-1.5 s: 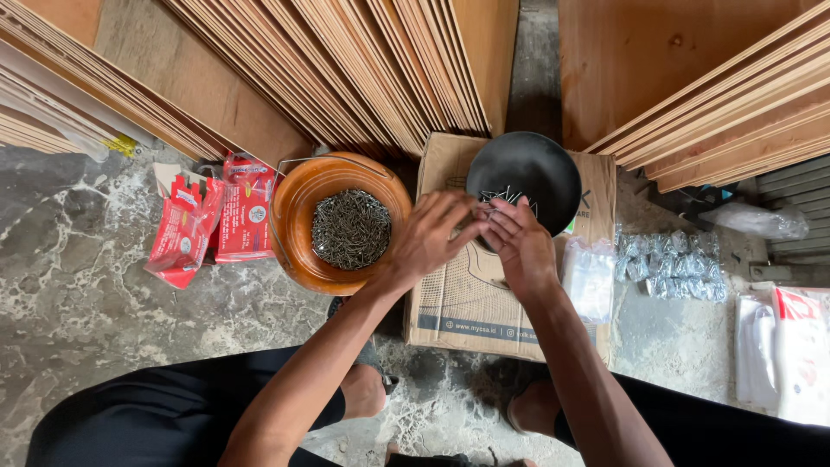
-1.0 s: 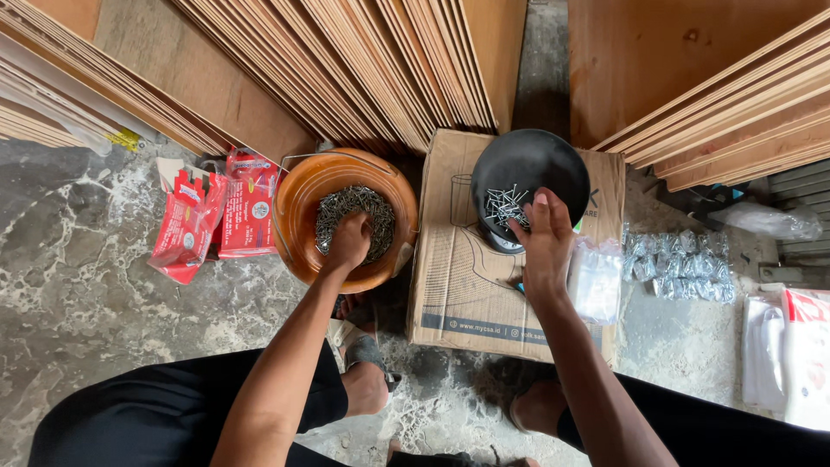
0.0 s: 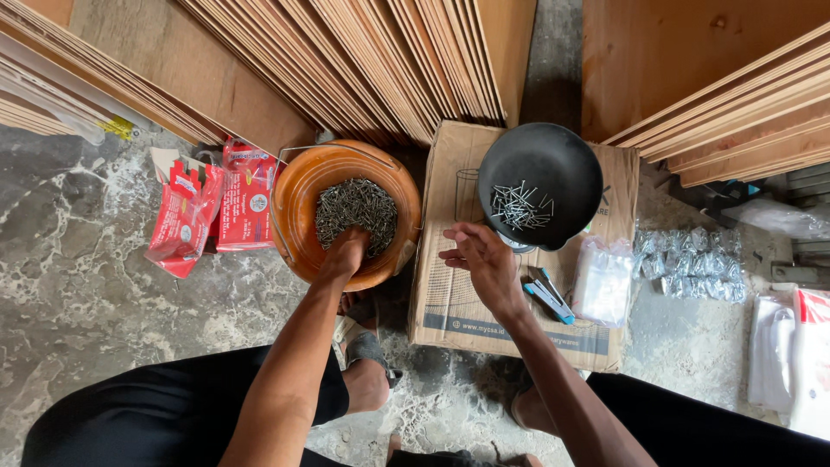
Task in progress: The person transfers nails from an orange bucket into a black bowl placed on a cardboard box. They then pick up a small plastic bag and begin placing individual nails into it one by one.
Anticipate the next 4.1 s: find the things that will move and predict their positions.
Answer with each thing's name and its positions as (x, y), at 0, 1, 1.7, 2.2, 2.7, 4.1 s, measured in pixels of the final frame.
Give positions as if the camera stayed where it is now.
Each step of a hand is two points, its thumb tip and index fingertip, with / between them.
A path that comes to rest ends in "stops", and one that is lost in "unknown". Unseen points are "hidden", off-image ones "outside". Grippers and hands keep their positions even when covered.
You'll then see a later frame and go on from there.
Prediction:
small bunch of nails: hidden hidden (496, 215) (525, 210) hidden hidden
left hand: (368, 247)/(368, 248) (359, 236)/(362, 229) (486, 231)/(492, 222) (366, 230)/(377, 210) (360, 255)/(369, 243) (357, 249)/(361, 246)
right hand: (462, 234)/(454, 226) (460, 236)/(452, 228) (524, 203)/(486, 204) (545, 198)/(523, 193) (468, 223)/(449, 228) (437, 259)/(431, 247)

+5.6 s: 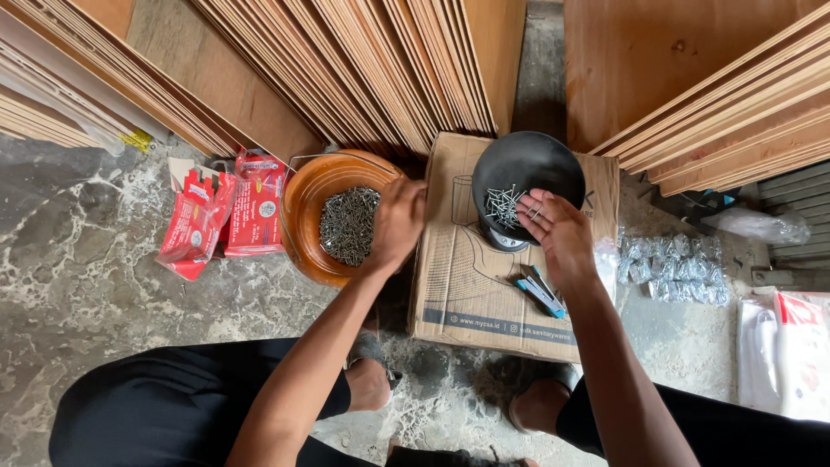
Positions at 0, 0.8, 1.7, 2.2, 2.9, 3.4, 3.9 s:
small bunch of nails: hidden hidden hidden hidden (490, 208) (508, 201) hidden
left hand: (420, 194)/(429, 187) (359, 252)/(371, 234) (359, 253)/(367, 240) (362, 236)/(369, 224) (483, 217)/(481, 218) (391, 216)/(393, 210) (353, 252)/(360, 240)
right hand: (547, 198)/(533, 191) (442, 238)/(433, 223) (437, 250)/(427, 241) (440, 248)/(429, 240) (505, 197)/(476, 203) (520, 191)/(507, 191) (447, 240)/(440, 231)

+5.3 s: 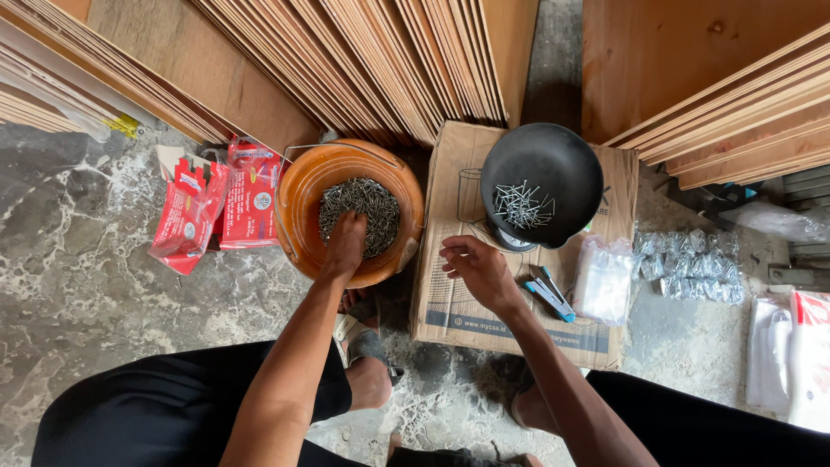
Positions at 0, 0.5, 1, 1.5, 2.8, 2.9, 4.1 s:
small bunch of nails: hidden hidden (495, 215) (528, 200) hidden hidden hidden
left hand: (359, 238)/(363, 223) (402, 198)/(409, 184) (484, 218)/(487, 204) (364, 232)/(366, 223) (360, 255)/(366, 248) (359, 257)/(363, 248) (471, 217)/(483, 200)
right hand: (451, 258)/(442, 245) (448, 238)/(441, 229) (506, 196)/(482, 195) (535, 196)/(530, 187) (449, 256)/(442, 241) (451, 256)/(444, 241) (492, 201)/(464, 207)

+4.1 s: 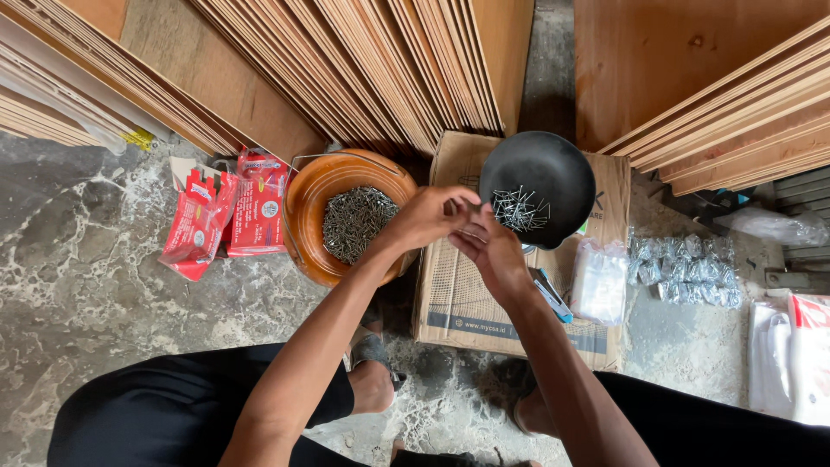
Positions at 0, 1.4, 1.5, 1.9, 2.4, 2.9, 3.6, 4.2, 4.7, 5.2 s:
small bunch of nails: hidden hidden hidden hidden (395, 233) (476, 229) (517, 199) hidden hidden hidden
left hand: (468, 218)/(479, 202) (364, 259)/(367, 256) (365, 261)/(366, 258) (361, 267)/(372, 251) (404, 221)/(404, 225) (474, 231)/(472, 226) (358, 256)/(361, 245) (366, 261)/(370, 257) (366, 258)/(372, 254) (364, 254)/(368, 249)
right hand: (487, 202)/(461, 208) (460, 249)/(452, 234) (457, 253)/(449, 239) (457, 255)/(449, 244) (452, 245)/(446, 236) (490, 212)/(461, 221) (522, 189)/(516, 186) (461, 252)/(450, 242) stops

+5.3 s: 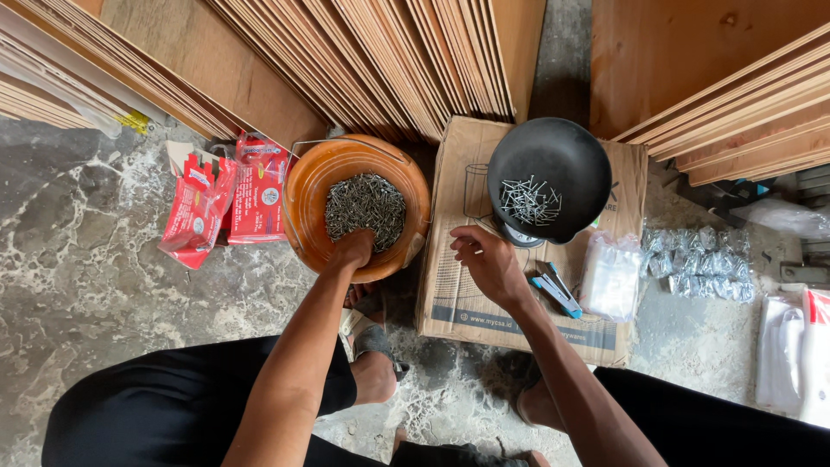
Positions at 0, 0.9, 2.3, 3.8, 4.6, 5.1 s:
left hand: (369, 246)/(371, 247) (365, 232)/(367, 223) (363, 238)/(364, 245) (425, 184)/(428, 179) (370, 242)/(377, 231) (371, 242)/(368, 229)
right hand: (462, 246)/(452, 237) (465, 244)/(453, 233) (461, 250)/(449, 242) (512, 203)/(486, 206) (567, 185)/(551, 188) (541, 218)/(530, 210)

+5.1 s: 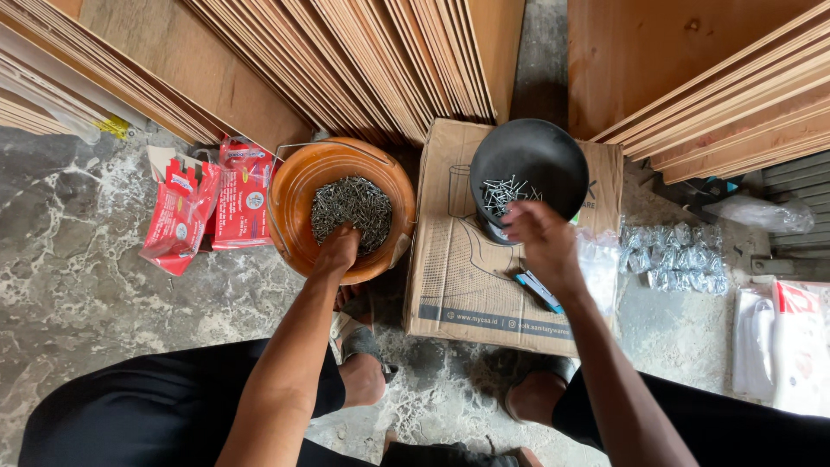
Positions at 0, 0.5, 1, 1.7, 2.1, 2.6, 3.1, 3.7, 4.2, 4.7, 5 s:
left hand: (355, 243)/(353, 230) (353, 255)/(359, 249) (353, 250)/(359, 248) (355, 249)/(357, 253) (360, 237)/(360, 234) (490, 217)/(511, 203) (585, 297)/(590, 299) (604, 291)/(608, 273) (586, 287)/(605, 263) (594, 286)/(605, 260) (613, 289)/(597, 270)
right hand: (519, 214)/(509, 207) (442, 262)/(430, 254) (441, 265)/(427, 257) (439, 264)/(427, 257) (440, 260)/(431, 252) (518, 207)/(488, 213) (607, 224)/(603, 213) (619, 282)/(617, 274) (608, 281)/(601, 271) (625, 272)/(622, 276) (643, 256)/(637, 262)

